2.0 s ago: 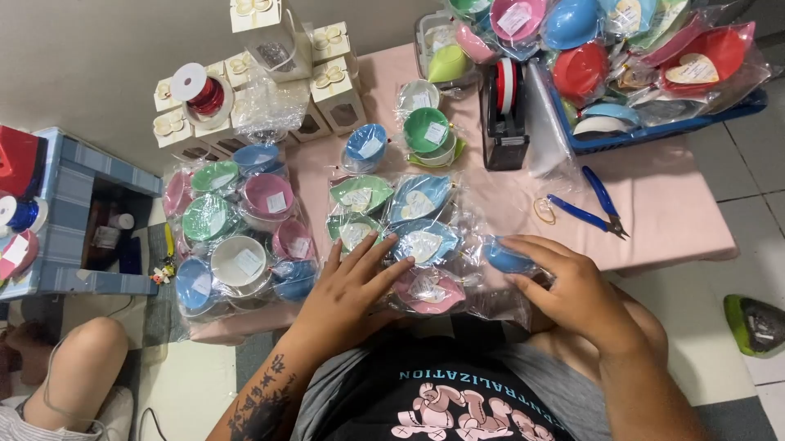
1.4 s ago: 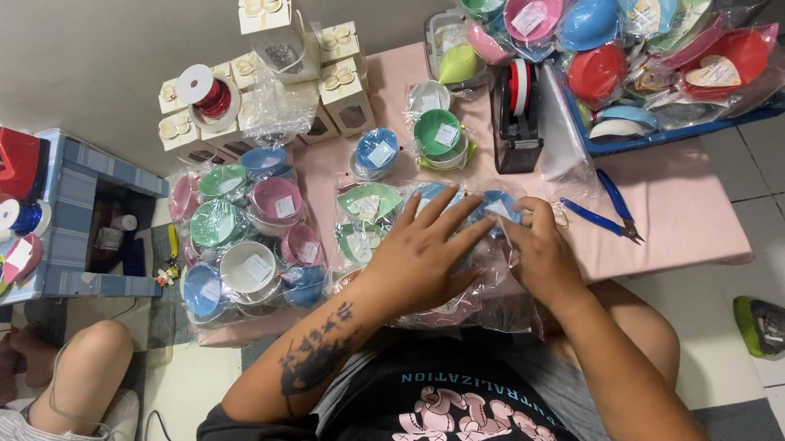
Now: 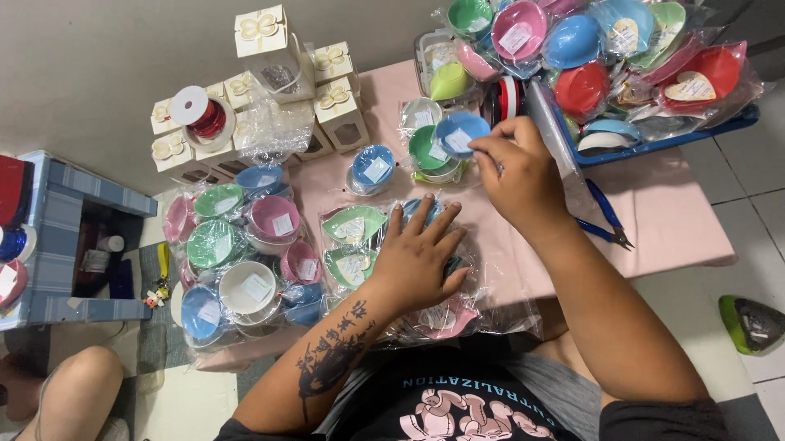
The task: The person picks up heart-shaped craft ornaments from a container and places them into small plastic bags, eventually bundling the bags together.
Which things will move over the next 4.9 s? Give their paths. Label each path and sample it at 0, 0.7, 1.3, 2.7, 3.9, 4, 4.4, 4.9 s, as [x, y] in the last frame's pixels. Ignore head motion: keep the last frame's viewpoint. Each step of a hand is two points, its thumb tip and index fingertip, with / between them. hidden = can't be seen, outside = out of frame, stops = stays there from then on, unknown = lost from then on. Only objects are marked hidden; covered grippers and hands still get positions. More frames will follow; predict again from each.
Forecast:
wrapped round blue bowl: [461, 135] [476, 129] stops
wrapped red leaf dish: [700, 78] [700, 78] [659, 100] [478, 231] [471, 222] stops
left hand: [468, 270]/[460, 232] [469, 269]/[463, 228] [472, 270]/[464, 229] [466, 267]/[468, 224] [461, 269]/[463, 217] [454, 274]/[468, 225] [465, 271]/[479, 218] [461, 270]/[471, 223]
right hand: [482, 152]/[474, 145] [682, 114]/[680, 97] [668, 130]/[677, 109] [490, 211]/[497, 201] [489, 237]/[494, 214] [493, 236]/[496, 218] [505, 226]/[501, 207] [502, 226]/[495, 206]

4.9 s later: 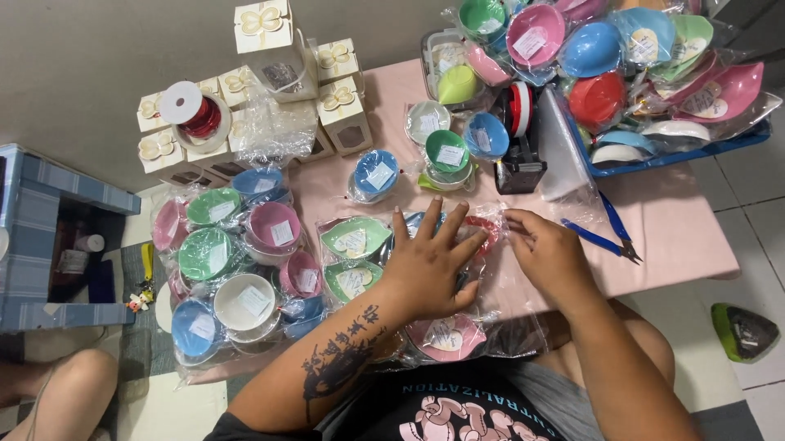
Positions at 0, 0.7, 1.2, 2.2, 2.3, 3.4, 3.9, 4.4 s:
wrapped pale pink leaf dish: [487, 66] [478, 70] [549, 211] [521, 268] [524, 270] [491, 233] stops
left hand: [472, 284]/[481, 235] [478, 281]/[481, 229] [480, 281]/[484, 229] [473, 284]/[482, 221] [482, 283]/[481, 217] [482, 282]/[480, 228] stops
right hand: [511, 237]/[505, 216] [492, 91]/[507, 85] [551, 242]/[572, 244] [546, 291]/[534, 273] [555, 291]/[543, 275] [537, 208]/[525, 185] [472, 100]/[447, 89] [488, 89]/[454, 84]

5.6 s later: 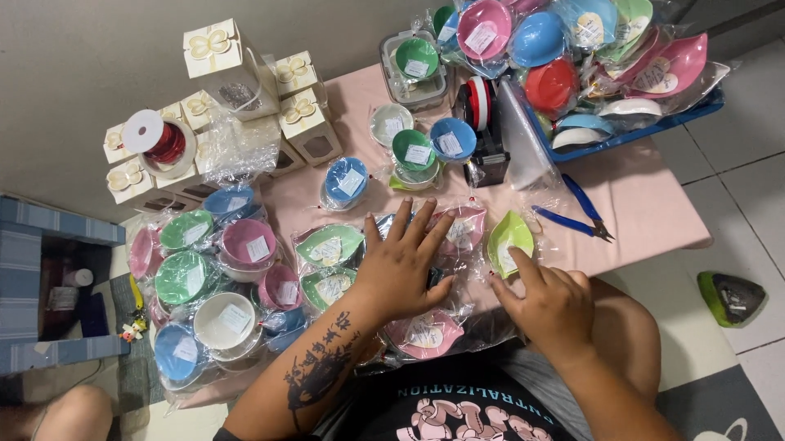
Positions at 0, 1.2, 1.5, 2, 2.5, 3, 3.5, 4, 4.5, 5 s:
wrapped lime green leaf dish: [510, 243] [497, 243] [468, 236] [452, 229] stops
right hand: [492, 280]/[511, 254] [520, 265]/[518, 254] [499, 243]/[490, 224] [480, 231]/[473, 213] [476, 221]/[478, 206] [486, 224]/[483, 223] [480, 222]/[479, 227] [477, 223]/[475, 226] [659, 125]/[663, 110] [688, 87]/[685, 74]

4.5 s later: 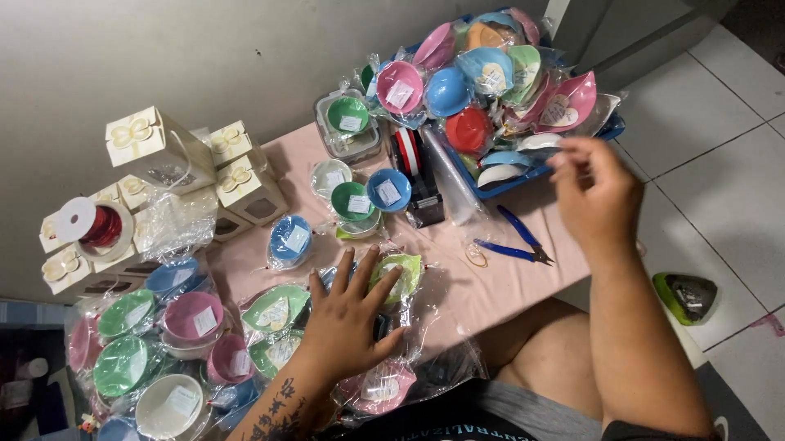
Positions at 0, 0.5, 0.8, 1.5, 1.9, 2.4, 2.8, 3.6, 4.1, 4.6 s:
wrapped pink leaf dish: [565, 104] [571, 95] [621, 77] [454, 311] [422, 321] [440, 313] [424, 314] [427, 322] stops
wrapped pink leaf dish: [525, 113] [525, 113] [525, 113] [525, 113] [525, 113] [525, 113] [525, 113] [525, 113] [537, 109] [564, 163]
right hand: [561, 157]/[562, 144] [584, 119]/[579, 108] [615, 113]/[634, 90] [475, 304]/[468, 291] [431, 317]/[422, 292] [452, 339]/[443, 321] [425, 332]/[428, 288] [487, 278]/[479, 251] [521, 137]/[546, 99] [584, 199]/[570, 157]

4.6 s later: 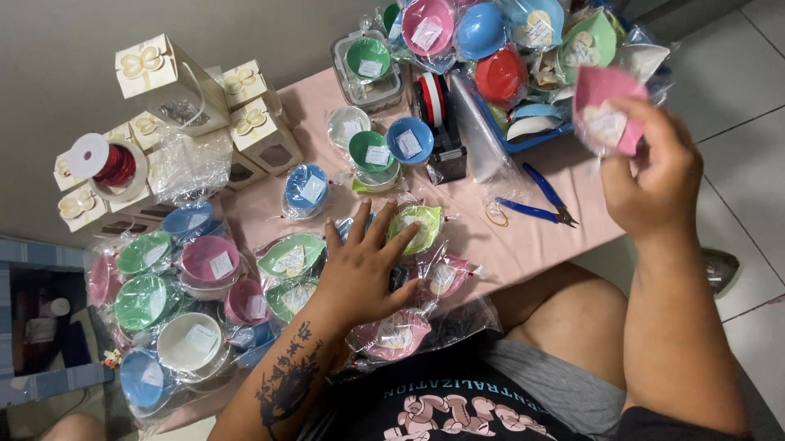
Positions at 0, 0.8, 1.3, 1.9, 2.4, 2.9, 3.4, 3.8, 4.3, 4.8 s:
wrapped pink leaf dish: [608, 111] [449, 275] [442, 276] stops
wrapped mint green leaf dish: [587, 44] [587, 44] [587, 44] [587, 44] [586, 41] [574, 69] [547, 153] [459, 264] [424, 244] [420, 232]
left hand: [423, 281]/[418, 222] [420, 280]/[417, 225] [419, 283]/[419, 226] [418, 283]/[420, 227] [423, 281]/[421, 223] [423, 281]/[418, 219] [420, 282]/[414, 215] [420, 284]/[410, 210] [422, 282]/[410, 210] [396, 250]/[402, 226]
right hand: [625, 154]/[615, 106] [482, 278]/[447, 264] [463, 288]/[449, 276] [514, 231]/[503, 211] [571, 84]/[573, 74] [586, 110]/[580, 93] [573, 205]/[585, 177] [489, 277]/[486, 260] [457, 256]/[449, 236] [455, 236]/[443, 224]

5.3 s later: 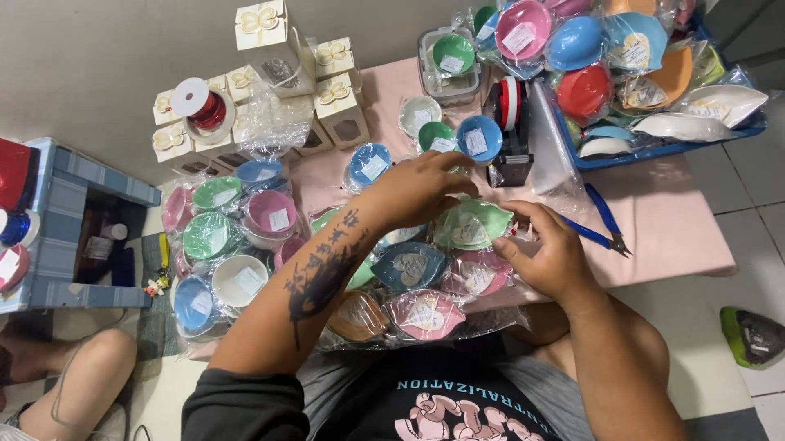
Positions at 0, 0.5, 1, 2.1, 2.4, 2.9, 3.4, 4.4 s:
wrapped light blue leaf dish: [635, 43] [635, 43] [635, 43] [635, 43] [635, 43] [697, 19] [559, 229] [477, 267]
left hand: [452, 201]/[473, 193] [483, 195]/[482, 189] [467, 259]/[460, 194] [467, 265]/[474, 214] [473, 265]/[481, 206] stops
right hand: [494, 240]/[502, 205] [486, 231]/[494, 201] [498, 227]/[500, 198] [562, 191]/[554, 170] [648, 86]/[670, 47] [694, 65]/[726, 44] [575, 257]/[593, 234] [500, 279]/[495, 258]

